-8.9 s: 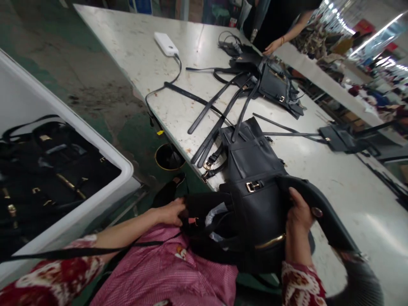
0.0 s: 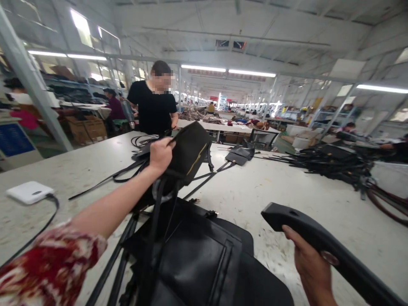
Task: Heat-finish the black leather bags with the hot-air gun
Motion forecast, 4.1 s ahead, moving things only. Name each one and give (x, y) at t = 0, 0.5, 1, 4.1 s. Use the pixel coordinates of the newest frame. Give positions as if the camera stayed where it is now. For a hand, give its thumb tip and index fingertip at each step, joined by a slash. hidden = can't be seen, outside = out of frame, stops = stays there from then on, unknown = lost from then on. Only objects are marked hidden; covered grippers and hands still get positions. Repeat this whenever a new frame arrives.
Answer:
black hot-air gun with grey hose: (319, 241) (297, 247) (282, 251) outside
black leather bag with gold zipper: (188, 155) (205, 184) stops
black leather bag with gold zipper: (201, 263) (215, 270) (222, 293) (231, 284)
left hand: (173, 141)/(176, 141) (218, 290)/(229, 251) outside/(240, 283) outside

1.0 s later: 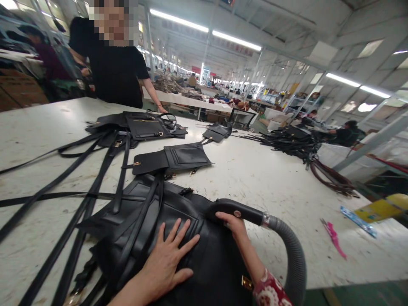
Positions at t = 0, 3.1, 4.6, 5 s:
black hot-air gun with grey hose: (237, 209) (227, 258) (308, 296) (249, 271)
black leather bag with gold zipper: (182, 247) (188, 238) (201, 224) (199, 217)
left hand: (189, 270)/(199, 236) (145, 266)/(154, 263) (202, 264)/(218, 241) (196, 256)/(209, 240)
right hand: (215, 211)/(217, 209) (204, 264)/(206, 257) (274, 277)/(278, 261) (224, 264)/(226, 248)

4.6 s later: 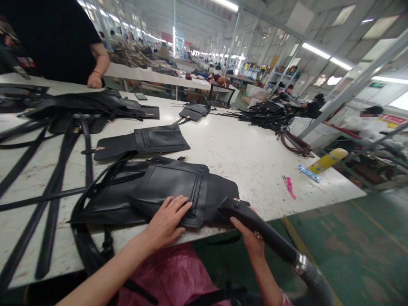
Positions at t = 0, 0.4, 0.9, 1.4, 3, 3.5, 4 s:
black hot-air gun with grey hose: (256, 224) (215, 219) (212, 215) (247, 226) hidden (288, 236) (258, 226)
black leather bag with gold zipper: (173, 192) (173, 188) stops
left hand: (178, 223)/(191, 204) (174, 219)/(186, 205) (173, 219)/(182, 205) (195, 212)/(203, 214) (192, 209)/(190, 214) (190, 217)/(198, 212) (186, 218)/(193, 215)
right hand: (234, 218)/(239, 208) (195, 218)/(197, 207) (193, 214)/(195, 204) (221, 217)/(226, 207) unknown

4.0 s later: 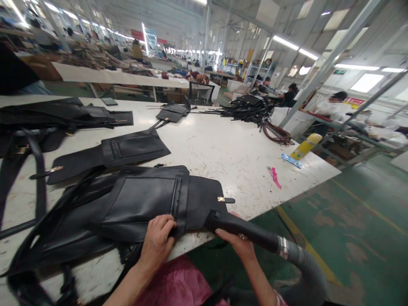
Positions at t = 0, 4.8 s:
black hot-air gun with grey hose: (244, 229) (214, 231)
black leather bag with gold zipper: (147, 201) (120, 236)
left hand: (167, 234)/(175, 229) (146, 269)/(151, 272)
right hand: (218, 230)/(222, 216) (185, 245)/(185, 228)

